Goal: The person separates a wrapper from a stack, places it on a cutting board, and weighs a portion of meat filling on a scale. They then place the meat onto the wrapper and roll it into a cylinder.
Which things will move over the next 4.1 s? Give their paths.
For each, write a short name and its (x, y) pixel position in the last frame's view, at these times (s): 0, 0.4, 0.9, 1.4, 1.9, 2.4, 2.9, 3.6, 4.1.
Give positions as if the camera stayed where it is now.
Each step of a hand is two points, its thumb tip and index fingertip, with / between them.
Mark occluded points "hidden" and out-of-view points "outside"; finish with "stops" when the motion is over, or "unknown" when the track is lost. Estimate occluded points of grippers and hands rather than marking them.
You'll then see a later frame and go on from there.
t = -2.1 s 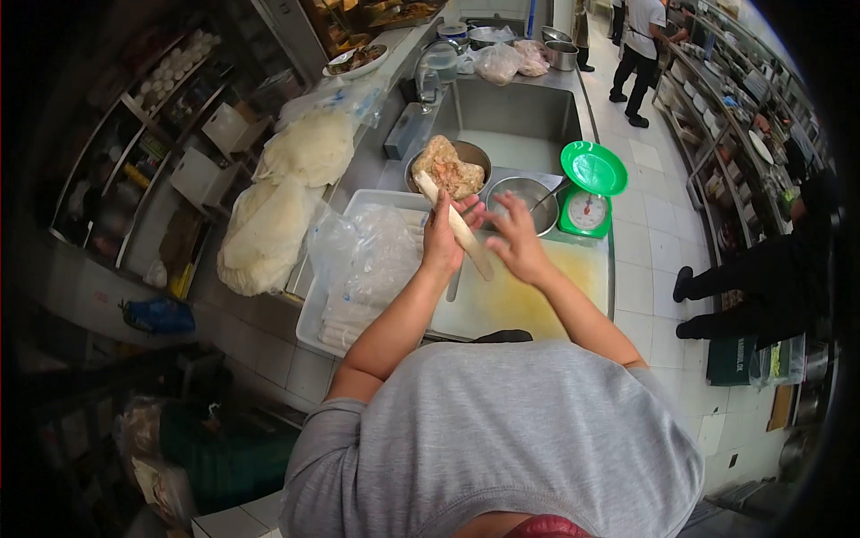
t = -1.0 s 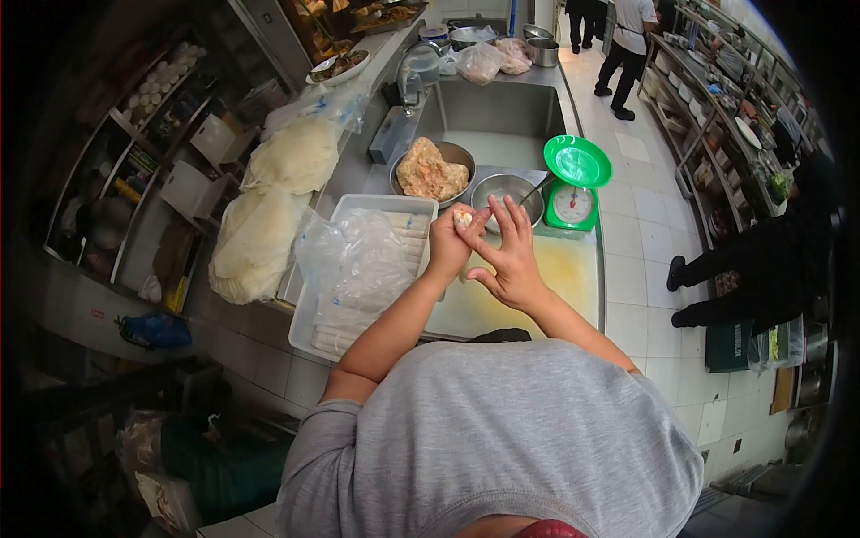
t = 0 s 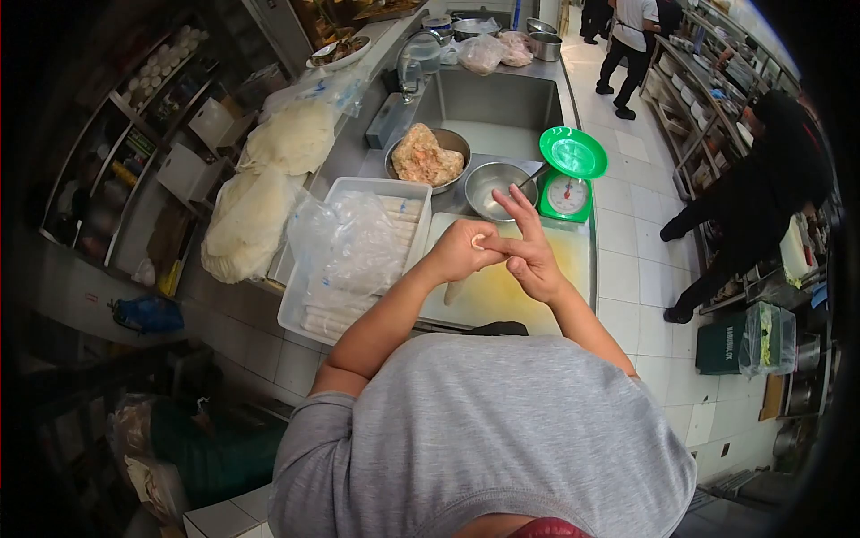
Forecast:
rolled spring roll: (466, 264) (485, 294) (506, 311) (469, 325) (552, 289) (588, 271) (582, 270) stops
clear plastic bag: (344, 239) (344, 239) (344, 239) (344, 239) (344, 239) (344, 239) (333, 231) (366, 116) (369, 149)
left hand: (504, 256)/(489, 255) (524, 282)/(515, 287) (538, 289)/(522, 293) (500, 297)/(481, 308) (520, 296)/(506, 307) (483, 217)/(471, 196) (334, 251)/(312, 234) (353, 142)/(351, 134) (382, 159)/(370, 143)
right hand: (507, 263)/(483, 243) (538, 278)/(500, 269) (544, 336)/(522, 298) (481, 337)/(485, 318) (498, 329)/(512, 286) (579, 274)/(589, 257) (574, 282)/(591, 259) (572, 284)/(590, 256) (572, 278)/(591, 251)

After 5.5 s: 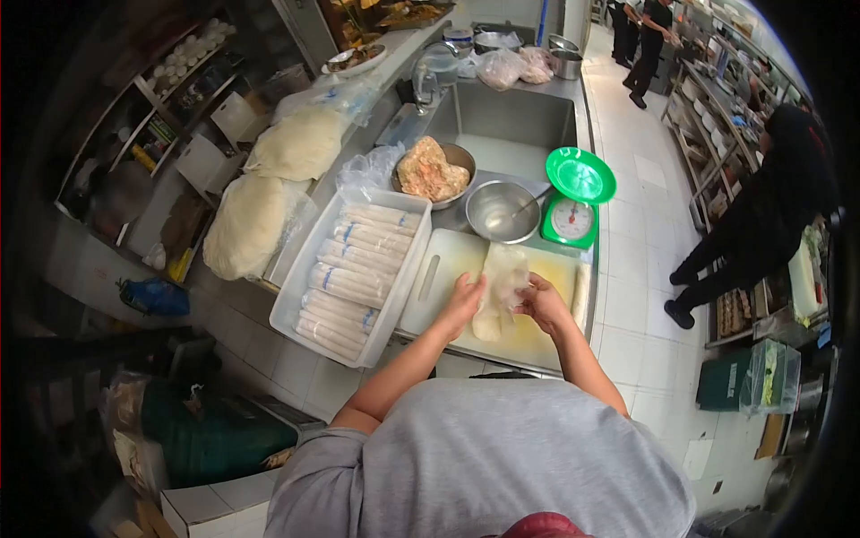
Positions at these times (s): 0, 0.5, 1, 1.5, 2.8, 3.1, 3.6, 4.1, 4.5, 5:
thin round wrapper: (503, 289) (503, 289) (493, 299) (490, 304) (500, 304) (502, 308) stops
left hand: (483, 278)/(468, 275) (453, 284)/(446, 270) (448, 302)/(432, 289) (445, 317)/(426, 300) (458, 328)/(439, 300) (455, 333)/(436, 309) (446, 307)/(433, 287) stops
right hand: (515, 280)/(509, 271) (552, 287)/(548, 276) (544, 304)/(548, 299) (544, 315)/(549, 314) (549, 287)/(554, 275) (527, 256)/(539, 249) (496, 227)/(508, 227) (468, 295)/(484, 264) (487, 290)/(513, 261) (447, 320)/(448, 286)

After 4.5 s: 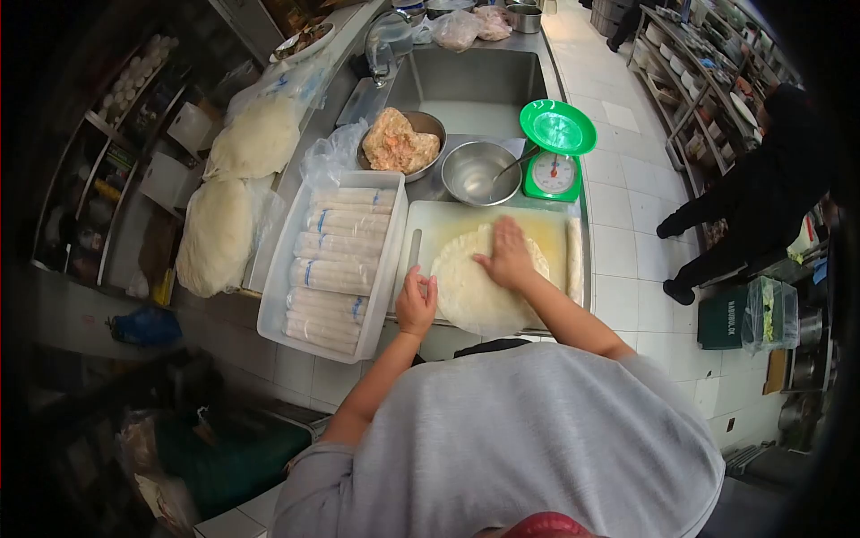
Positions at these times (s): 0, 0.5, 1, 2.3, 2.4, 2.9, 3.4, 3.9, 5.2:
portion of meat filling: hidden hidden hidden hidden hidden (412, 146) (518, 88) (550, 126) (558, 127)
right hand: (476, 258)/(499, 224) (439, 296)/(435, 260) (517, 292)/(539, 259) (406, 157)/(407, 131) (406, 157)/(406, 135) (411, 138)/(411, 125) (512, 98)/(515, 86) (556, 107)/(557, 105) (411, 125)/(412, 119)

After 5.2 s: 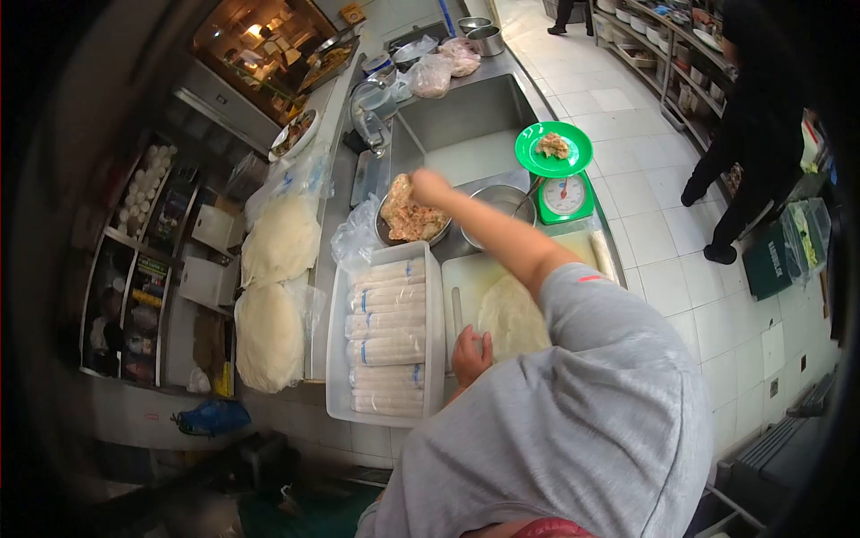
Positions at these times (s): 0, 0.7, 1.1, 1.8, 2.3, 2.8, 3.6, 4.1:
right hand: (418, 192)/(418, 186) (406, 211)/(406, 208) (442, 174)/(441, 159) (541, 134)/(542, 129) (544, 151)/(539, 146) (549, 142)/(545, 135) (404, 212)/(401, 208) (402, 215)/(404, 210)

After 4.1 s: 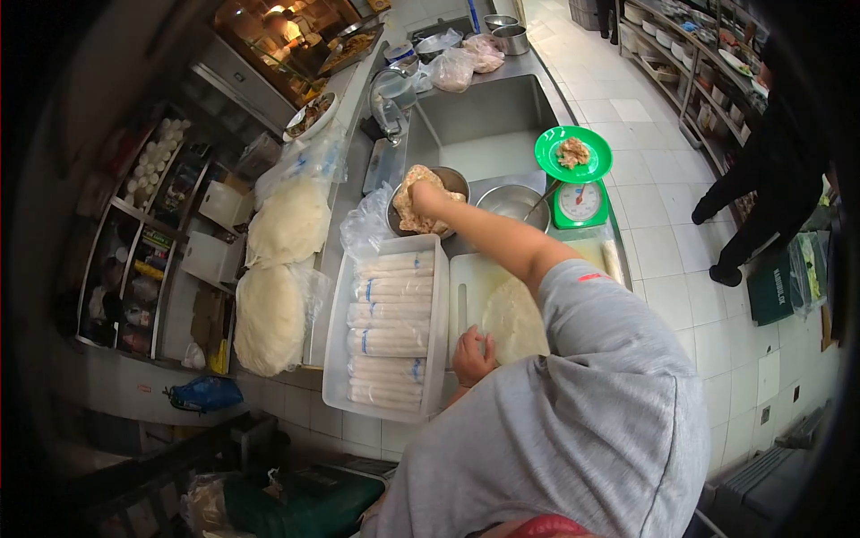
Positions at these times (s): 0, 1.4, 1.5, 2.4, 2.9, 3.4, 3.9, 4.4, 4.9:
portion of meat filling: (572, 153) (572, 153) (572, 153) (572, 153) (572, 153) (563, 154) (534, 321) stops
left hand: (491, 336)/(476, 328) (491, 337)/(476, 327) (490, 336)/(476, 327) (491, 336)/(479, 328) (491, 335)/(479, 327) (490, 336)/(477, 327) (496, 330)/(484, 320) (520, 346)/(511, 333) (532, 327)/(522, 310)
right hand: (415, 206)/(417, 201) (452, 196)/(453, 190) (448, 203)/(450, 199) (567, 140)/(565, 136) (584, 131)/(581, 125) (560, 158)/(567, 152) (539, 323)/(533, 304) (542, 310)/(542, 308) (541, 316)/(540, 307)

